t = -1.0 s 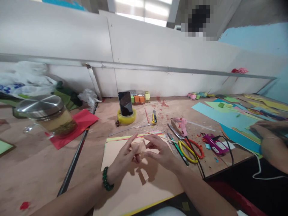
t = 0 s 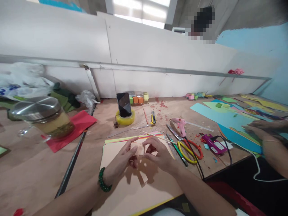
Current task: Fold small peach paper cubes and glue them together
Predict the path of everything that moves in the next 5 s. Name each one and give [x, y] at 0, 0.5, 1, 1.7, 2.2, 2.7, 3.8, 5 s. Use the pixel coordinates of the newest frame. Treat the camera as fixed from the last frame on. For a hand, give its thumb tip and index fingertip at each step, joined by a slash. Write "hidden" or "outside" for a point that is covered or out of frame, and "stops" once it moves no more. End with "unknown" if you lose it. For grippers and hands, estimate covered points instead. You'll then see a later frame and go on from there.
pink hot glue gun: [180, 125] [180, 125] [180, 125] [180, 125] [180, 125] [181, 124] hidden [171, 163]
left hand: [140, 144]/[139, 139] [141, 148]/[141, 138] [144, 149]/[142, 142] [136, 142]/[144, 152] [136, 142]/[142, 149] [139, 157]/[145, 148] [139, 160]/[138, 145] [142, 159]/[140, 147]
right hand: [141, 156]/[142, 147] [142, 157]/[145, 148] [141, 156]/[142, 147] [143, 160]/[143, 146] [151, 165]/[148, 155] [178, 127]/[178, 129] unknown

